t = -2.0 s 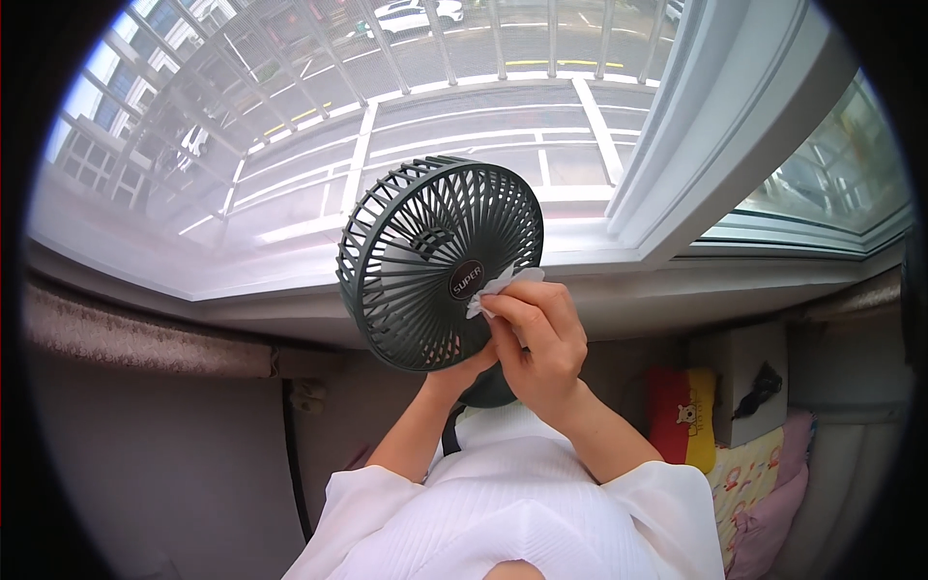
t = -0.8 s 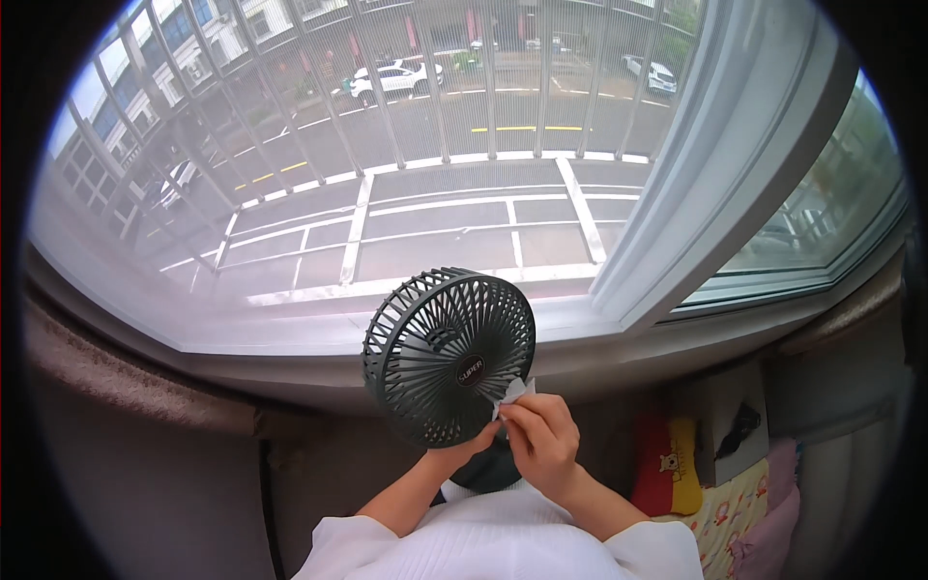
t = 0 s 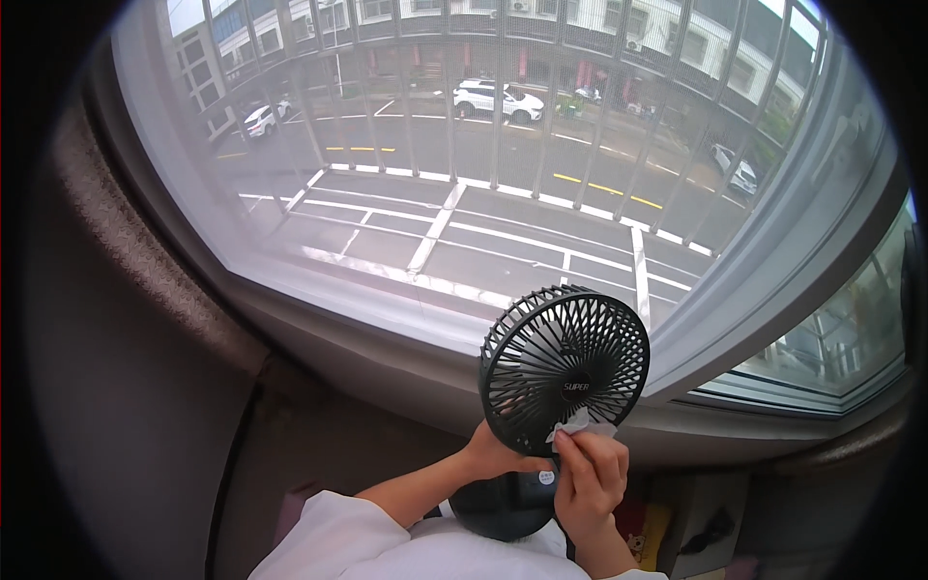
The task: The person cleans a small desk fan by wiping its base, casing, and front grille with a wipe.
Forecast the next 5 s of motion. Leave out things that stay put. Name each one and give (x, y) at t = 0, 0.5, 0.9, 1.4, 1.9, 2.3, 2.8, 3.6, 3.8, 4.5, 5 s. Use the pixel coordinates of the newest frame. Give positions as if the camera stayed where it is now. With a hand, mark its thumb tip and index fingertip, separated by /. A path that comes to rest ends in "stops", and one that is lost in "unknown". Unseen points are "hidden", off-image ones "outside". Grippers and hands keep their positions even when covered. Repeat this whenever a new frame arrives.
dark green desk fan: (560, 386) (561, 388) (568, 396) (569, 397) (563, 397) (578, 405) (590, 406) (590, 406) (568, 395) (569, 402) (587, 412)
crumpled white wipe: (580, 425) (578, 442) (579, 435) (579, 438) (572, 445) (584, 444) (596, 443) (599, 432) (572, 452) (604, 460) (578, 452)
left hand: (552, 469)/(549, 404) (554, 485)/(556, 414) (550, 490)/(556, 412) (543, 487)/(555, 413) (547, 488)/(552, 415) (560, 493)/(566, 421) (572, 486)/(574, 426) (568, 483)/(571, 429) (556, 476)/(558, 417) (546, 494)/(554, 417) (558, 505)/(573, 428)
right hand: (563, 452)/(560, 435) (565, 463)/(561, 447) (570, 452)/(574, 440) (570, 451)/(573, 442) (568, 458)/(569, 450) (576, 453)/(585, 444) (592, 456)/(596, 448) (591, 446)/(597, 439) (564, 464)/(566, 458) (587, 477)/(598, 468) (578, 465)/(583, 453)

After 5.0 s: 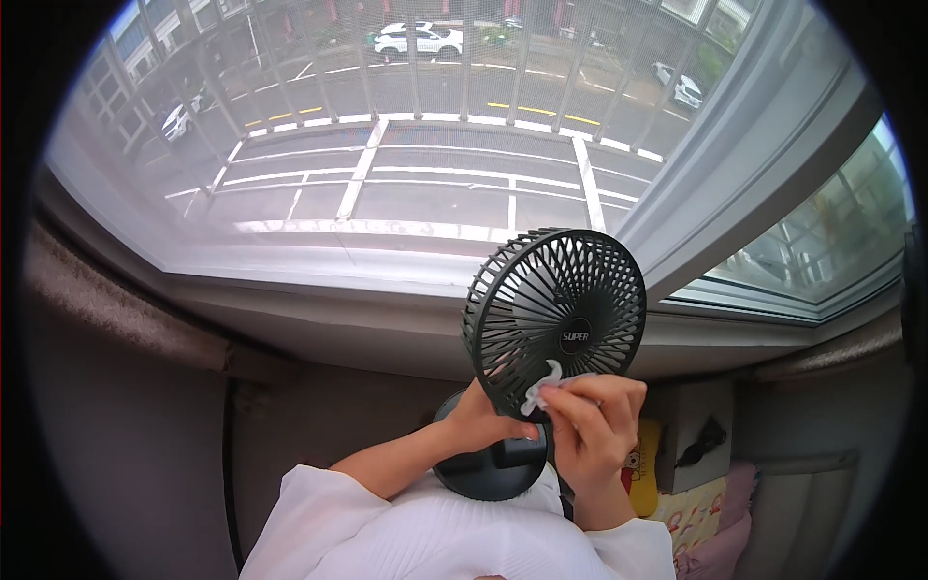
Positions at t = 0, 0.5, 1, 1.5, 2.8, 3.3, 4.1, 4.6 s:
dark green desk fan: (550, 339) (550, 343) (566, 352) (555, 356) (534, 345) (527, 337) (523, 329) (534, 339)
crumpled white wipe: (545, 387) (559, 380) (575, 385) (563, 388) (541, 369) (526, 362) (488, 382) (525, 355)
left hand: (538, 445)/(538, 358) (527, 434)/(534, 360) (536, 433)/(549, 374) (521, 444)/(535, 374) (498, 439)/(513, 356) (479, 438)/(512, 362) (496, 423)/(507, 383) (488, 437)/(523, 364)
right hand: (548, 402)/(551, 388) (551, 396)/(555, 386) (564, 403)/(571, 394) (554, 405)/(559, 400) (533, 397)/(529, 380) (526, 395)/(521, 377) (500, 407)/(487, 392) (522, 385)/(526, 367)

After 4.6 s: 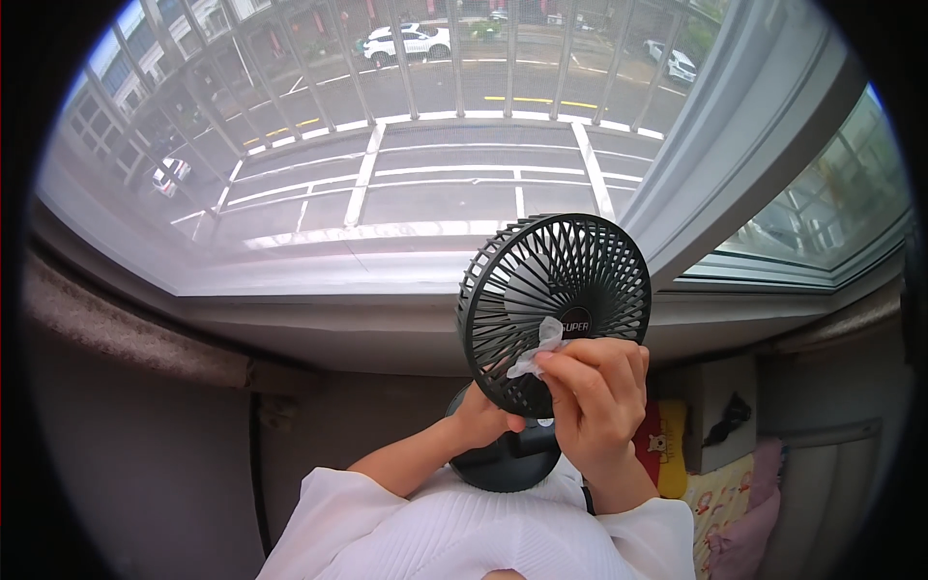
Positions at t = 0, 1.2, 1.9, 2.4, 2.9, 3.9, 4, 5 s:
dark green desk fan: (551, 329) (559, 335) (549, 337) (557, 336) (570, 343) (620, 345) (616, 344) (585, 367)
crumpled white wipe: (542, 347) (535, 348) (544, 335) (560, 328) (591, 330) (630, 361) (629, 359) (631, 382)
left hand: (511, 432)/(542, 355) (557, 436)/(564, 373) (543, 431)/(543, 367) (556, 426)/(553, 362) (576, 433)/(567, 360) (627, 442)/(622, 374) (624, 440)/(616, 374) (615, 444)/(595, 396)
right hand: (541, 378)/(544, 360) (521, 397)/(521, 368) (555, 369)/(545, 350) (571, 354)/(565, 341) (601, 362)/(605, 346) (629, 390)/(632, 388) (633, 389)/(636, 386) (628, 419)/(622, 416)

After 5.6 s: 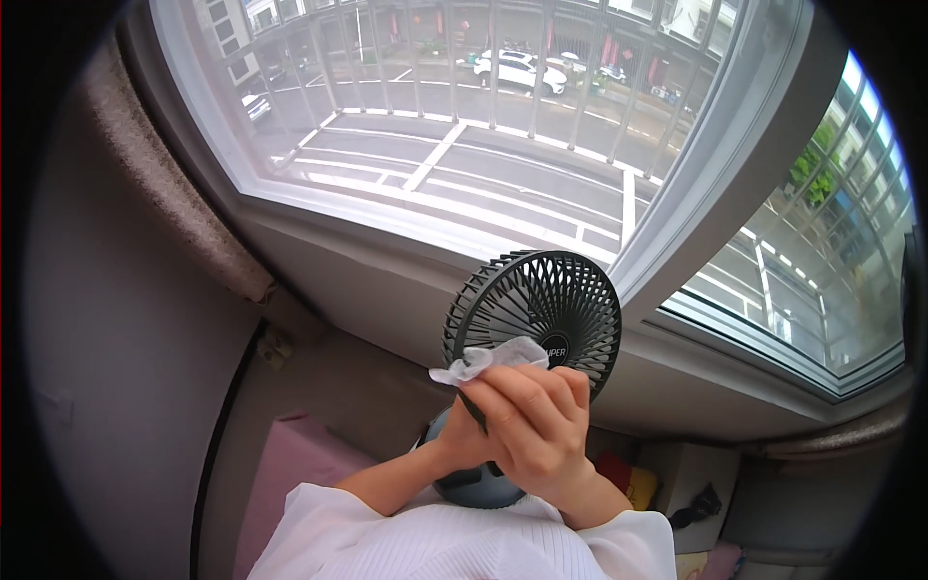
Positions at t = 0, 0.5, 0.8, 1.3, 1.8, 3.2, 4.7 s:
dark green desk fan: (528, 345) (463, 341) (423, 325) (366, 324) (365, 322) (436, 304) (429, 307)
crumpled white wipe: (490, 360) (454, 322) (395, 326) (321, 352) (328, 365) (444, 316) (444, 314)
left hand: (530, 435)/(524, 380) (470, 425)/(459, 362) (425, 412)/(420, 361) (370, 411)/(362, 362) (323, 399)/(364, 362) (398, 375)/(417, 329) (365, 371)/(403, 326)
right hand: (491, 411)/(479, 380) (459, 364)/(442, 339) (395, 366)/(380, 341) (325, 389)/(314, 354) (332, 387)/(314, 362) (447, 341)/(438, 320) (443, 332)/(442, 315)

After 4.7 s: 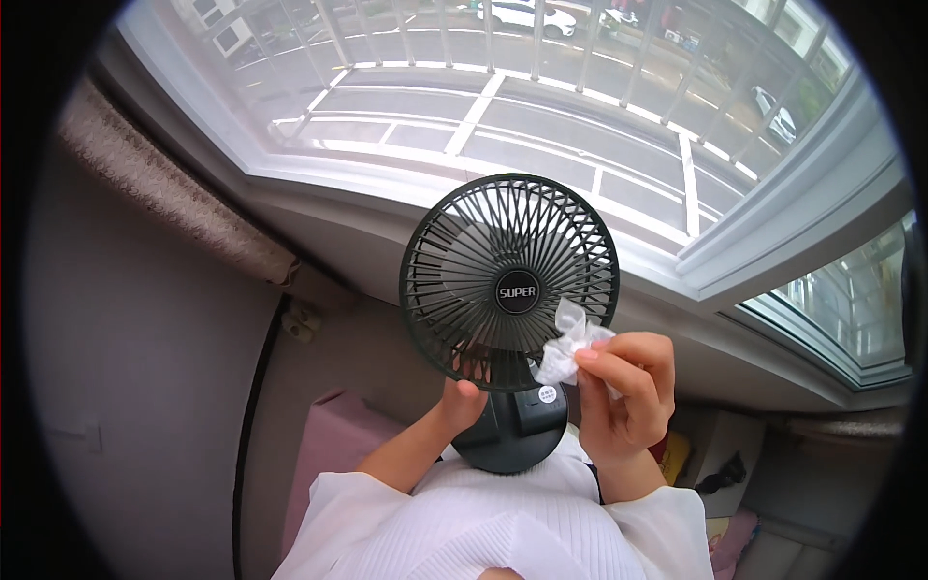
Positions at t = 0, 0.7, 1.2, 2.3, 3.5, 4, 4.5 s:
dark green desk fan: (510, 302) (508, 309) (509, 325) (508, 327) (516, 322) (521, 327) (528, 329)
crumpled white wipe: (573, 345) (609, 315) (560, 335) (593, 297) (597, 282) (652, 264) (614, 255)
left hand: (445, 389)/(476, 321) (476, 407)/(476, 316) (484, 418)/(489, 334) (489, 413)/(493, 342) (501, 410)/(498, 339) (502, 415)/(504, 345) (511, 418)/(518, 350)
right hand: (566, 363)/(578, 354) (601, 345)/(594, 325) (560, 360)/(551, 344) (589, 307)/(597, 294) (597, 296)/(607, 295) (638, 282)/(652, 277) (613, 274)/(626, 261)

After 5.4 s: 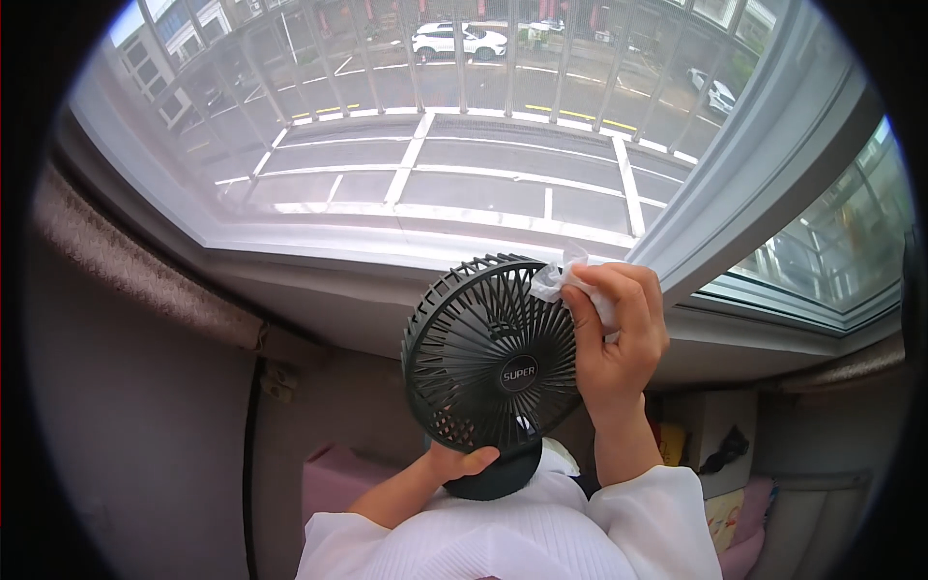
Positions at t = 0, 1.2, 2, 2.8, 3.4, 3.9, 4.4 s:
dark green desk fan: (500, 367) (503, 357) (502, 358) (498, 362) (483, 354) (485, 356) (474, 355)
crumpled white wipe: (563, 278) (551, 308) (570, 343) (557, 356) (654, 359) (556, 362) (555, 348)
left hand: (490, 451)/(489, 386) (497, 440)/(491, 380) (496, 440)/(489, 381) (484, 443)/(491, 379) (469, 439)/(464, 370) stops
right hand: (565, 295)/(573, 279) (561, 325)/(563, 316) (580, 361)/(573, 348) (560, 376)/(550, 364) (669, 371)/(675, 340) (571, 371)/(570, 360) (562, 365)/(564, 352)

